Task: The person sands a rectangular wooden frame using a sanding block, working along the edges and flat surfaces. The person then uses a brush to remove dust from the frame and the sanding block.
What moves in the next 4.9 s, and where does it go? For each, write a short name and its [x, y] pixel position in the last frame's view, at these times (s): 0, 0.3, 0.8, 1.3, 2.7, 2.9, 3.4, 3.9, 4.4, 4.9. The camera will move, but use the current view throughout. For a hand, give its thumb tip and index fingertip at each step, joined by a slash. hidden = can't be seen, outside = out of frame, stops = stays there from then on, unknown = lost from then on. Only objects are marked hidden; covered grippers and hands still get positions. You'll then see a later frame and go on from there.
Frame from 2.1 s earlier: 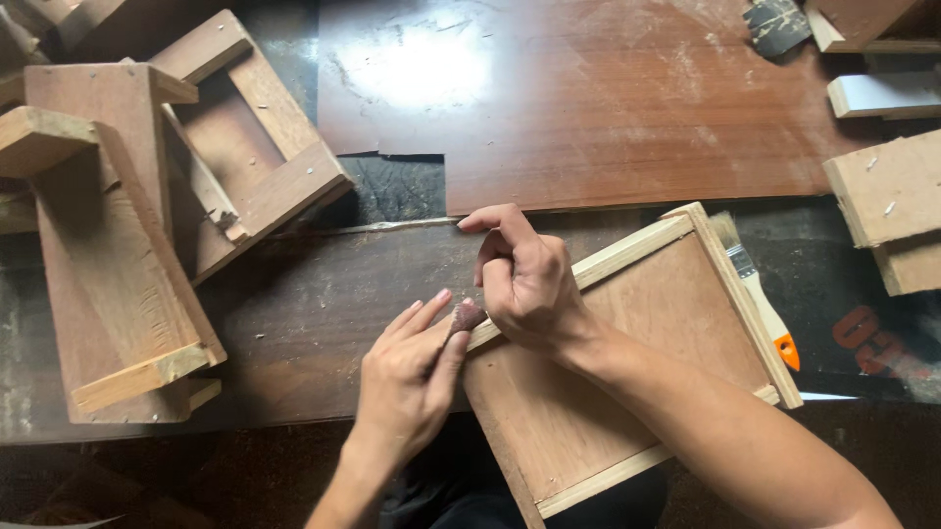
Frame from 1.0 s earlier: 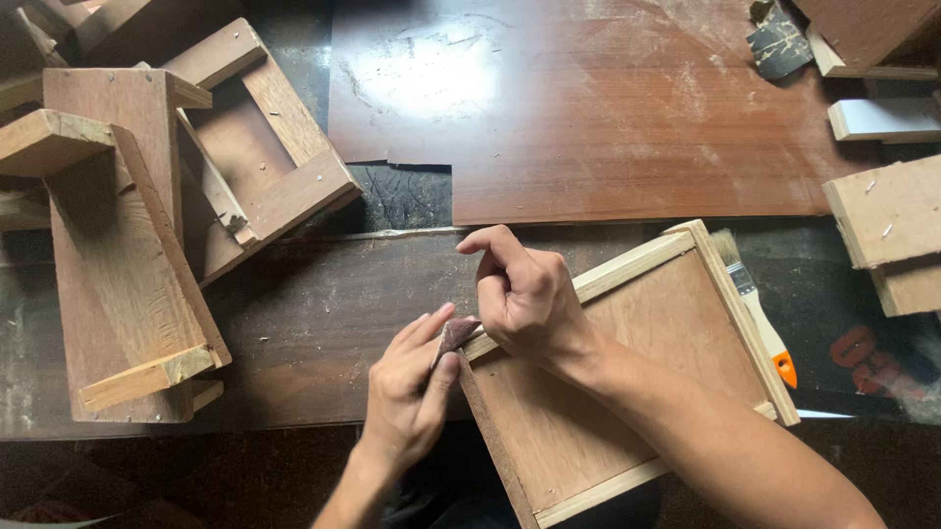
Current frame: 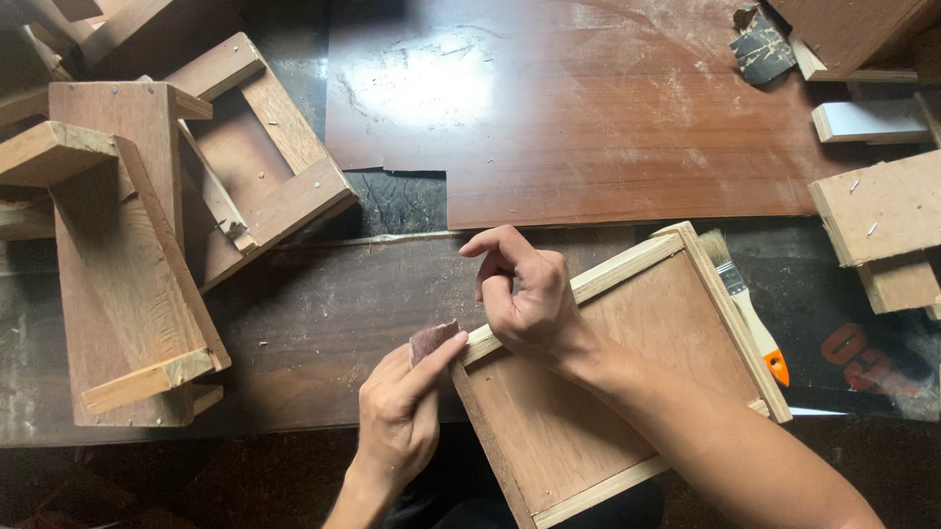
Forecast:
shallow rectangular wooden frame with plywood panel: [617, 378] [615, 377] [602, 369] [536, 356] stops
folded piece of reddish sandpaper with white backing: [434, 341] [443, 329] hidden hidden [521, 307] [512, 293] [417, 296] [438, 295] [437, 292] [443, 289]
left hand: [429, 373]/[460, 333] [471, 370]/[463, 331] [469, 354]/[464, 316] [403, 287]/[397, 251] [495, 327]/[486, 255] [418, 324]/[391, 233] [417, 328]/[419, 269] stops
right hand: [506, 271]/[472, 251] [505, 271]/[471, 250] [512, 294]/[479, 286] [513, 288]/[522, 253] [517, 303]/[515, 308] [504, 302]/[509, 258] [421, 293]/[427, 279] [433, 291]/[445, 278] [426, 293]/[443, 274] [430, 290]/[451, 273]

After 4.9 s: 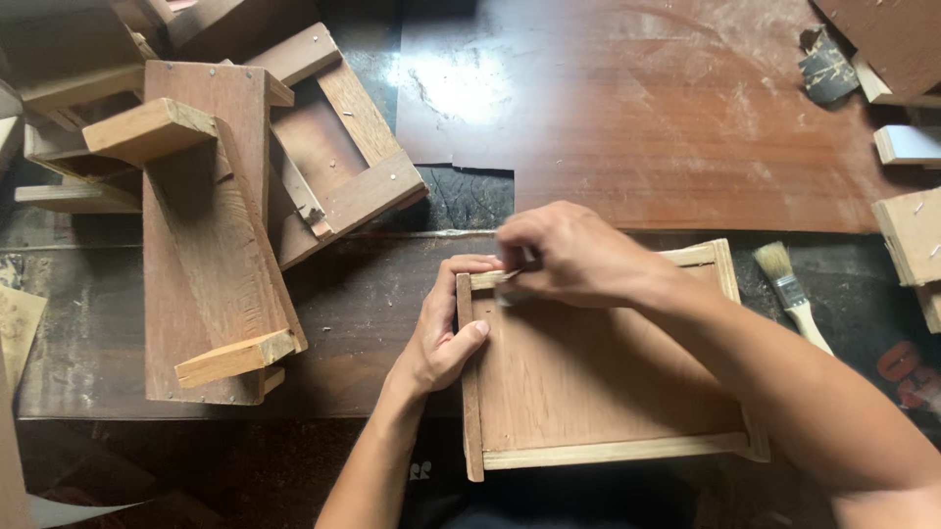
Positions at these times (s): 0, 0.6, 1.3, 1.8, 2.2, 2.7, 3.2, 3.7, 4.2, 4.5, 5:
folded piece of reddish sandpaper with white backing: [512, 285] [505, 288] [524, 288] [612, 270] [648, 262] [640, 265] [641, 262] [609, 270] [590, 271] [630, 264] [654, 278]
right hand: [498, 285]/[520, 270] [500, 286]/[525, 276] [524, 284]/[539, 272] [599, 265]/[621, 260] [632, 254]/[651, 249] [622, 257]/[641, 251] [625, 260]/[649, 250] [600, 270]/[621, 257] [582, 268]/[612, 254] [611, 265]/[643, 254] [645, 265]/[670, 261]

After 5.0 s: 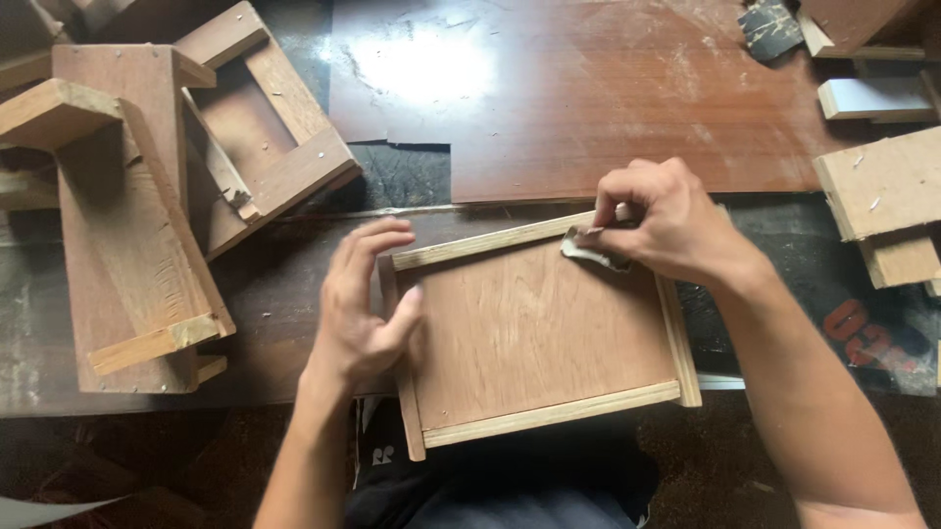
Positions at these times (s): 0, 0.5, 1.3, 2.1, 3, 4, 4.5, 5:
shallow rectangular wooden frame with plywood panel: [535, 325] [543, 322] [543, 319] [548, 339] [496, 293] [453, 338] [455, 337] [456, 357]
folded piece of reddish sandpaper with white backing: [590, 248] [572, 239] [679, 227] [663, 226] [612, 204] [559, 262] [576, 298] [569, 271]
left hand: [414, 290]/[406, 233] [556, 292]/[520, 201] [529, 256]/[489, 243] [503, 275]/[464, 281] [451, 225]/[432, 218] [524, 211]/[517, 209] [522, 208]/[513, 208] [542, 237]/[540, 227]
right hand: [580, 236]/[605, 231] [567, 231]/[587, 225] [692, 204]/[693, 206] [668, 231]/[663, 219] [617, 226]/[604, 196] [568, 272]/[544, 248] [586, 309]/[563, 296] [582, 285]/[559, 277]

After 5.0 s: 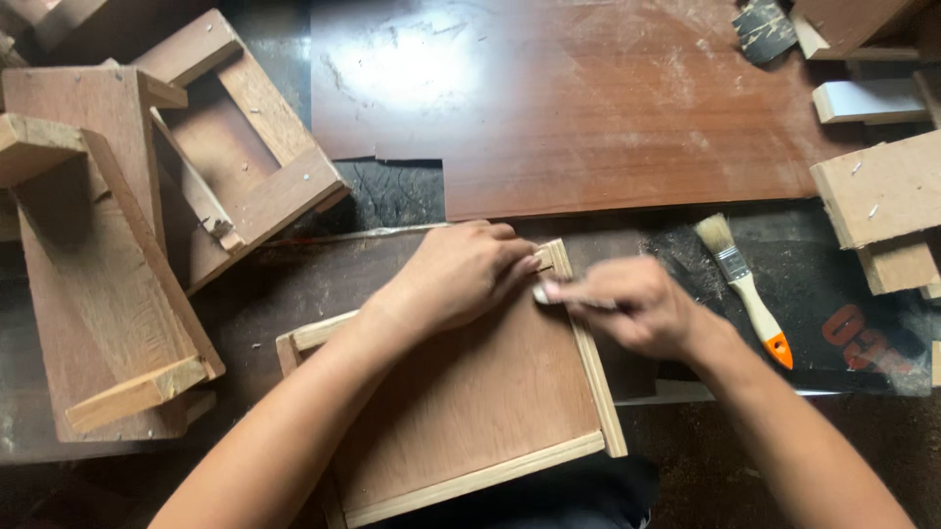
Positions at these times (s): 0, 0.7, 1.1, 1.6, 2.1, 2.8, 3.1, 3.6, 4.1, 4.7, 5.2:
shallow rectangular wooden frame with plywood panel: [447, 388] [447, 389] [448, 387] [446, 386] [449, 385] [448, 406] [444, 379] [439, 371] stops
folded piece of reddish sandpaper with white backing: [559, 295] [586, 389] [555, 284] [576, 379] [600, 428] [581, 403] [575, 368] [583, 380] [588, 394] [538, 260] [535, 235]
left hand: [531, 263]/[528, 251] [540, 274]/[526, 263] [536, 274]/[532, 258] [533, 271]/[527, 255] [532, 272]/[525, 256] [553, 302]/[554, 284] [529, 262]/[525, 249] [518, 245]/[511, 238] stops
right hand: [573, 309]/[549, 302] [599, 404]/[577, 399] [580, 289]/[554, 286] [599, 364]/[561, 372] [606, 440]/[583, 426] [605, 408]/[571, 402] [606, 369]/[570, 357] [599, 385]/[574, 382] [600, 406]/[577, 401] [557, 277]/[536, 270] [550, 239]/[529, 224]

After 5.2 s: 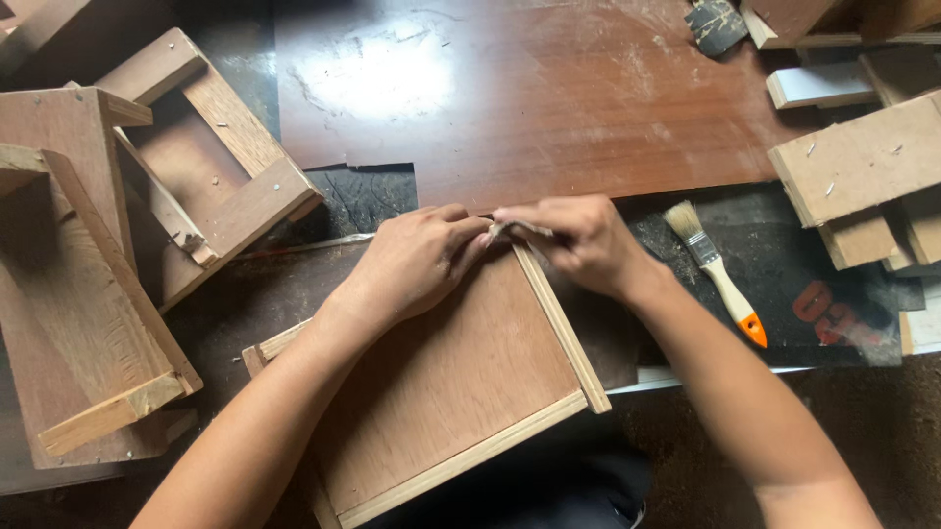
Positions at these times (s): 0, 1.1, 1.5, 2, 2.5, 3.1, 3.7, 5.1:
folded piece of reddish sandpaper with white backing: [509, 231] [518, 280] [539, 328] [510, 272] [512, 277] [522, 296] [553, 376] [558, 379]
left hand: [489, 238]/[485, 229] [487, 235]/[482, 231] [481, 234]/[481, 229] [484, 234]/[480, 230] [485, 235]/[481, 231] [488, 237]/[482, 230] [499, 247]/[493, 240] [505, 262]/[487, 243]
right hand: [524, 234]/[502, 220] [521, 289]/[503, 279] [551, 338]/[527, 327] [520, 281]/[506, 276] [524, 290]/[506, 270] [544, 316]/[526, 285] [566, 402]/[547, 357] [577, 412]/[559, 377]

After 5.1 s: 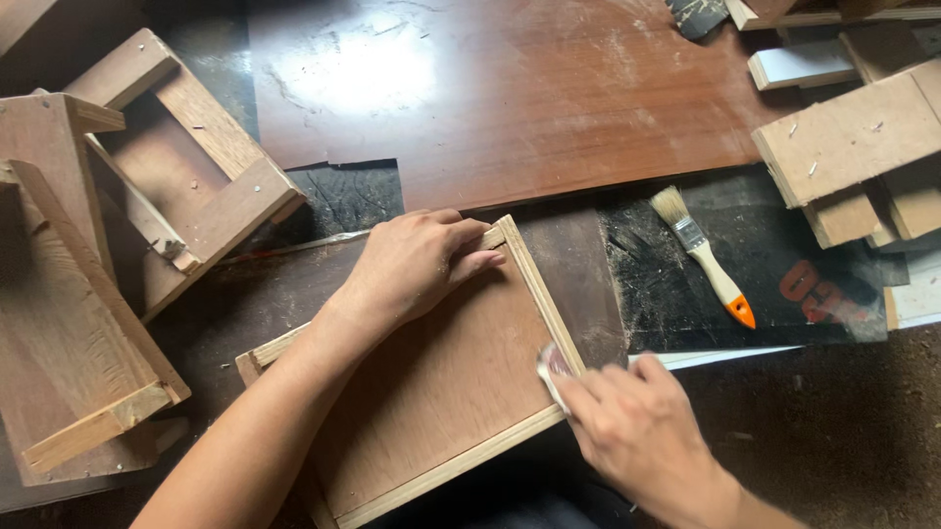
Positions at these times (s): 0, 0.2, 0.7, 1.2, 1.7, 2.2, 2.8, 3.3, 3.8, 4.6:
shallow rectangular wooden frame with plywood panel: [421, 376] [419, 376] [422, 375] [419, 376] [418, 379] [446, 391] [450, 398] [455, 403] [462, 333] [413, 258]
folded piece of reddish sandpaper with white backing: [553, 372] [554, 377] [503, 281] [517, 302] [566, 392] [571, 342] [636, 325] [604, 347] [635, 260] [600, 243]
left hand: [496, 257]/[477, 239] [494, 254]/[482, 239] [488, 251]/[480, 238] [489, 246]/[481, 234] [488, 248]/[487, 214] [481, 248]/[475, 223] [481, 253]/[477, 222] [502, 291]/[507, 230] [513, 176]/[524, 139] [475, 308]/[531, 245]
right hand: [573, 403]/[555, 369] [576, 406]/[556, 372] [527, 292]/[500, 263] [529, 312]/[517, 295] [580, 407]/[567, 384] [578, 354]/[573, 332] [603, 383]/[623, 333] [614, 380]/[609, 354] [638, 291]/[633, 266] [603, 270]/[605, 241]

